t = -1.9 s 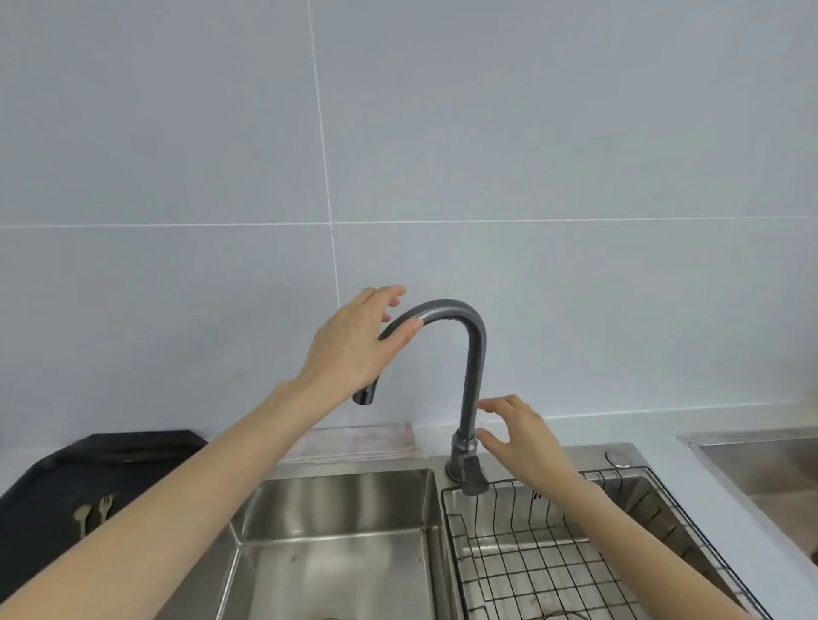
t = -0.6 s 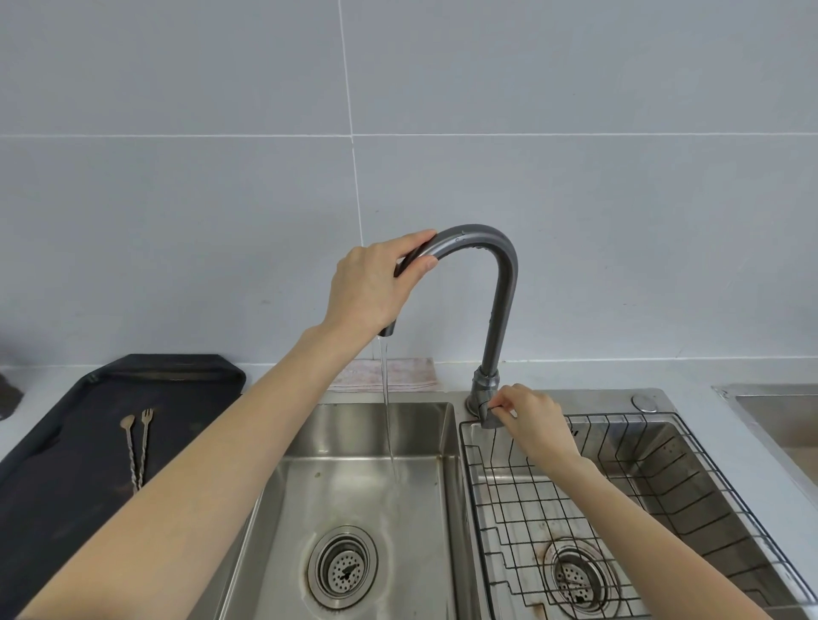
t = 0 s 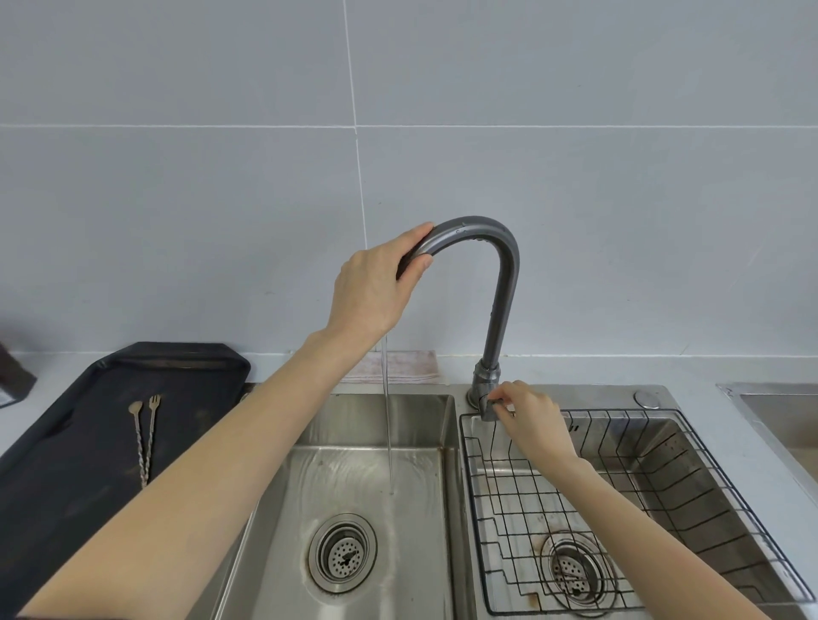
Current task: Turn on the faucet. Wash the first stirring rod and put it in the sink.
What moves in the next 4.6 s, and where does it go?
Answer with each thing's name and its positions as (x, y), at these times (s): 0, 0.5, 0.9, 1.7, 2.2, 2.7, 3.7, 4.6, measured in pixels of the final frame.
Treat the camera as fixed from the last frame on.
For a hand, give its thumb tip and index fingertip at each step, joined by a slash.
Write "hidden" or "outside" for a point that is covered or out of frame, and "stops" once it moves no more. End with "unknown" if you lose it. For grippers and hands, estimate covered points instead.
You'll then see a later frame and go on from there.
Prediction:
twisted metal stirring rod with spoon and fork ends: (142, 460) (142, 460) (142, 460) (142, 460) (142, 460) (139, 468) (292, 456) (391, 436)
left hand: (425, 248)/(429, 215) (410, 294)/(404, 233) (321, 365)/(293, 285) (161, 458)/(152, 402) (144, 466)/(133, 464) (149, 474)/(141, 486) (288, 454)/(297, 454) (395, 357)/(397, 369)
right hand: (497, 401)/(491, 395) (473, 422)/(483, 372) (398, 461)/(425, 390) (227, 482)/(252, 432) (148, 487)/(167, 479) (150, 496)/(162, 494) (290, 530)/(288, 529) (391, 498)/(390, 497)

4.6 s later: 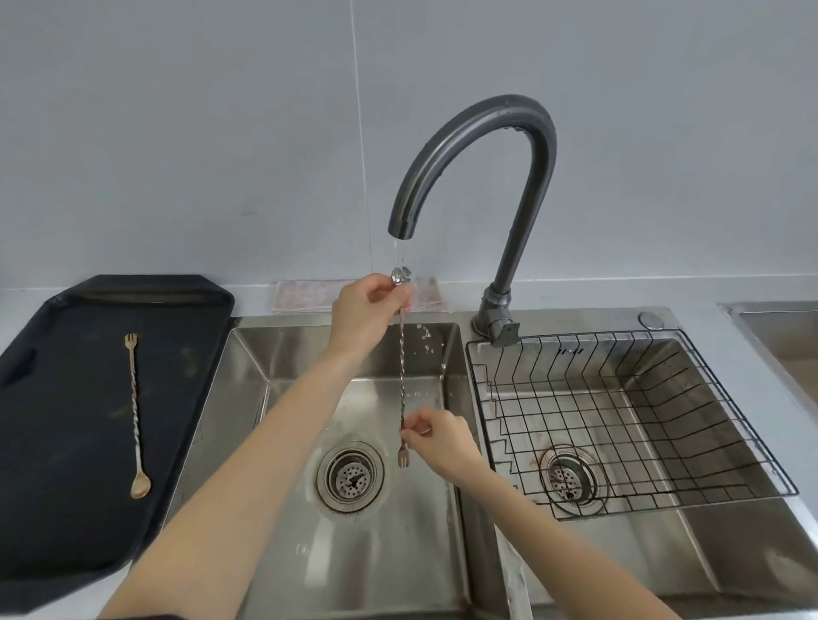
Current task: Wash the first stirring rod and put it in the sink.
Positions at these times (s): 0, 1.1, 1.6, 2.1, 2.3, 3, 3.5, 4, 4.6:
twisted metal stirring rod with spoon and fork ends: (403, 367) (396, 352) (397, 348) (381, 339) (388, 337) (372, 332) (390, 330) (401, 327) (393, 340)
left hand: (409, 282)/(412, 295) (397, 265)/(414, 262) (402, 270)/(412, 278) (379, 323)/(388, 324) (366, 332)/(375, 331) (394, 298)/(391, 316) (395, 304)/(401, 320) (405, 320)/(413, 327) (396, 336)/(388, 328)
right hand: (405, 428)/(402, 426) (390, 409)/(393, 407) (399, 400)/(392, 406) (397, 362)/(397, 350) (414, 335)/(406, 333) (381, 271)/(378, 288) (387, 256)/(376, 263) (393, 279)/(387, 290) (392, 321)/(394, 318)

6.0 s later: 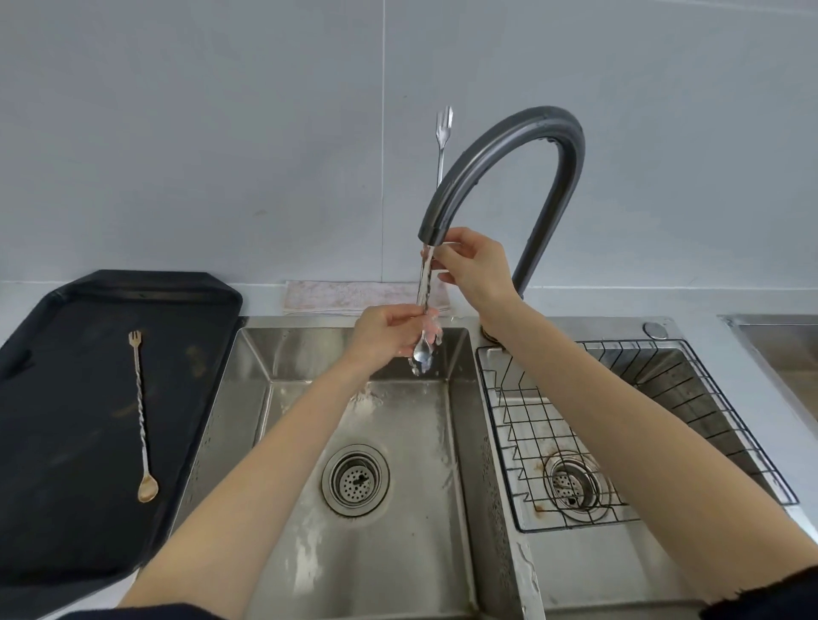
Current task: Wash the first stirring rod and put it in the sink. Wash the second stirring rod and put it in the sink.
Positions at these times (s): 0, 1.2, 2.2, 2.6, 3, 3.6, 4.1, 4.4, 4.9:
twisted metal stirring rod with spoon and fork ends: (432, 243) (380, 407) (352, 492) (362, 492) stops
twisted metal stirring rod with spoon and fork ends: (141, 413) (141, 413) (141, 413) (141, 413) (141, 413) (138, 412) (148, 413) (138, 403) (220, 378)
left hand: (429, 317)/(434, 311) (363, 370)/(367, 369) (319, 475)/(318, 472) (319, 466)/(310, 450) (256, 444)/(256, 416) (132, 439)/(131, 435) (148, 424)/(137, 443) (140, 415)/(138, 429) (212, 391)/(223, 403)
right hand: (434, 247)/(428, 239) (387, 429)/(384, 428) (420, 487)/(410, 489) (392, 485)/(398, 467) (326, 467)/(333, 438) (161, 460)/(169, 460) (141, 460)/(166, 437) (148, 455)/(157, 442) (230, 462)/(220, 469)

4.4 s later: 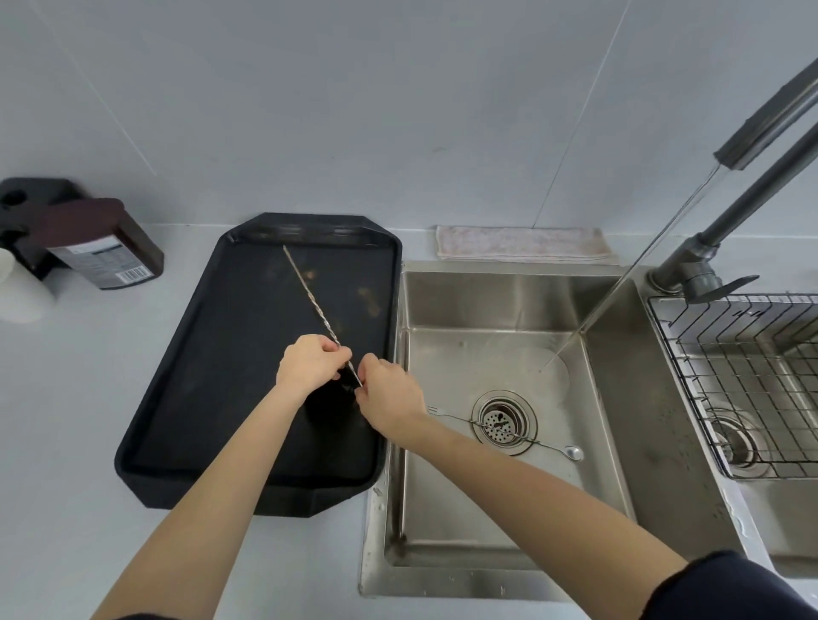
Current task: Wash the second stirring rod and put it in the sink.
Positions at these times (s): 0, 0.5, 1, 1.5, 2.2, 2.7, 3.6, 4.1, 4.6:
twisted metal stirring rod with spoon and fork ends: (334, 337) (421, 315) (552, 323) (606, 331) (604, 321) (590, 308) (580, 302) (618, 284) (616, 290)
left hand: (346, 348)/(349, 360) (436, 325)/(443, 337) (586, 319)/(582, 320) (649, 254)/(645, 257) (644, 237)/(654, 244) (617, 288)/(624, 290) (580, 306)/(577, 311) (640, 255)/(646, 255) (646, 258)/(641, 287)
right hand: (362, 383)/(364, 373) (443, 394)/(445, 399) (569, 414)/(559, 409) (600, 410)/(601, 412) (606, 391)/(615, 398) (626, 369)/(632, 376) (634, 239)/(614, 245) (648, 226)/(644, 221) (666, 212)/(648, 208)

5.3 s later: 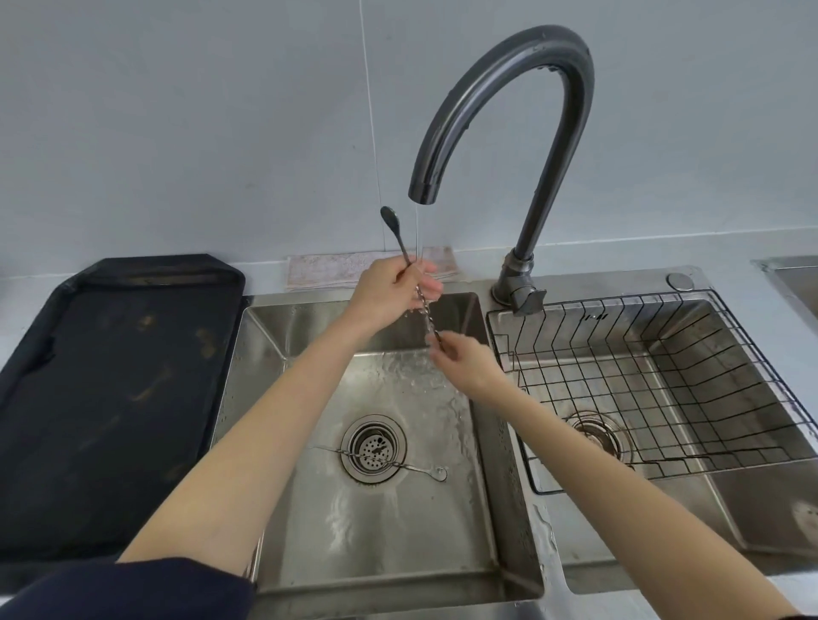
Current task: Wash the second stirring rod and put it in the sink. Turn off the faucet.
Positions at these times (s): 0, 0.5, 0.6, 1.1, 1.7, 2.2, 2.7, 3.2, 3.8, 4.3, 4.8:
twisted metal stirring rod with spoon and fork ends: (419, 291) (433, 308) (432, 305) (402, 250) (346, 320) (361, 436) (370, 464) (368, 465) (366, 478) stops
left hand: (420, 262)/(436, 270) (443, 238)/(451, 252) (439, 231)/(448, 239) (412, 250)/(425, 256) (326, 317)/(341, 321) (346, 435)/(357, 444) (352, 462)/(363, 472) (359, 457)/(364, 460) (371, 379)/(368, 369) (416, 257)/(399, 231) (502, 116)/(468, 90)
right hand: (431, 345)/(425, 337) (428, 364)/(427, 375) (426, 362)/(428, 374) (417, 293)/(415, 311) (415, 321)/(412, 323) (426, 426)/(418, 427) (432, 446)/(424, 449) (439, 448)/(427, 444) (440, 403)/(430, 381) (505, 340)/(491, 316) (549, 302)/(534, 288)

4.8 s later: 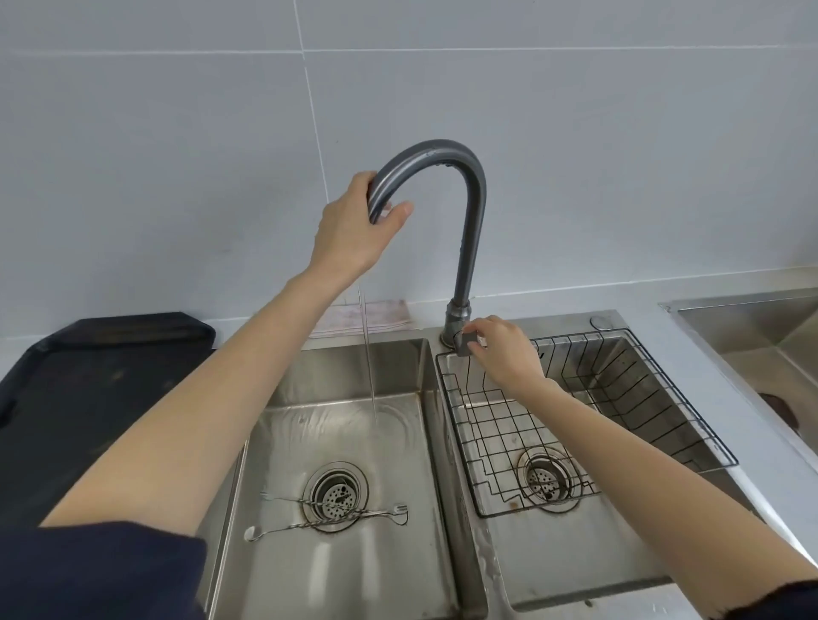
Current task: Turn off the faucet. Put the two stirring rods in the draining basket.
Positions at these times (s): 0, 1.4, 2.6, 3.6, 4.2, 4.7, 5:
twisted metal stirring rod with spoon and fork ends: (326, 522) (326, 522) (323, 510) (327, 503) (348, 457) (463, 437) (547, 423)
left hand: (408, 197)/(387, 180) (425, 154)/(423, 122) (303, 484)/(303, 476) (297, 491)/(300, 492) (319, 452)/(322, 449) (422, 431)/(424, 424) (491, 421)/(491, 414)
right hand: (476, 338)/(465, 328) (461, 312)/(458, 311) (370, 490)/(367, 481) (371, 492)/(367, 488) (409, 484)/(400, 467) (515, 448)/(512, 439) (589, 432)/(589, 423)

